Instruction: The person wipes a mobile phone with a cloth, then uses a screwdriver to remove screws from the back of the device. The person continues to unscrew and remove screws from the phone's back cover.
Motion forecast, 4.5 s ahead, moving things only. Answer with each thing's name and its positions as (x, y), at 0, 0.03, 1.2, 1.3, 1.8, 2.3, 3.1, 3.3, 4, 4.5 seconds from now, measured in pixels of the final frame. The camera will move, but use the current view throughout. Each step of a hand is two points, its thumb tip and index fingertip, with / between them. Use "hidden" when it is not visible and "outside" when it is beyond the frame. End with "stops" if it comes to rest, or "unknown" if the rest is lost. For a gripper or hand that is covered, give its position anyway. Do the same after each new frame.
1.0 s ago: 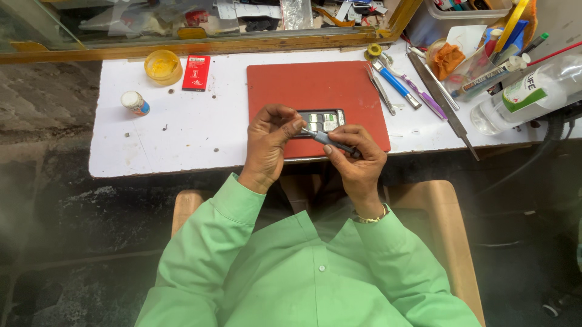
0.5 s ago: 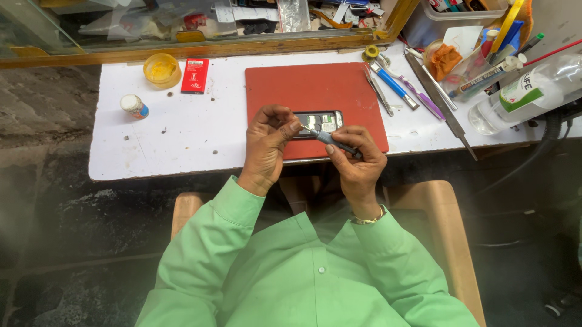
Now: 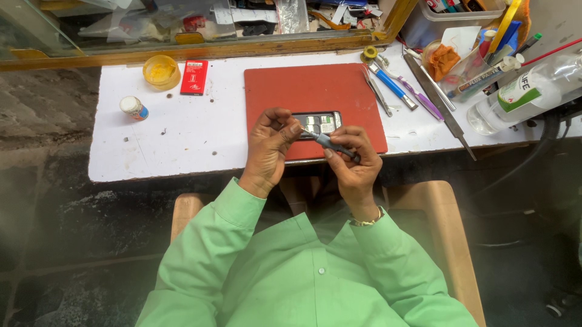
grey precision screwdriver: (331, 144) (331, 144) (354, 141) (350, 141) (345, 141) (343, 137) (333, 131) stops
left hand: (296, 126)/(287, 115) (295, 126)/(287, 115) (292, 145)/(281, 110) stops
right hand: (327, 149)/(334, 140) (328, 150)/(336, 140) (350, 146)/(366, 119) (346, 146)/(359, 118) (342, 146)/(351, 118) (336, 142)/(349, 115) (331, 132)/(341, 113) (332, 134)/(342, 116) (322, 138)/(338, 117) (323, 135)/(340, 115)

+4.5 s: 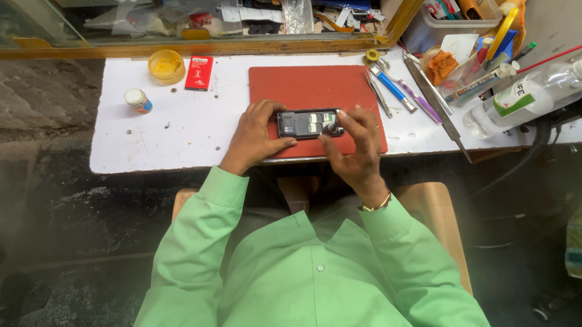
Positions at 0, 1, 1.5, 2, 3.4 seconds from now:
grey precision screwdriver: (333, 130) (338, 128) (335, 126) (332, 126) (538, 121)
right hand: (323, 135)/(342, 115) (327, 129)/(352, 110) (326, 131)/(348, 109) (325, 131)/(343, 108) (520, 113)/(553, 101)

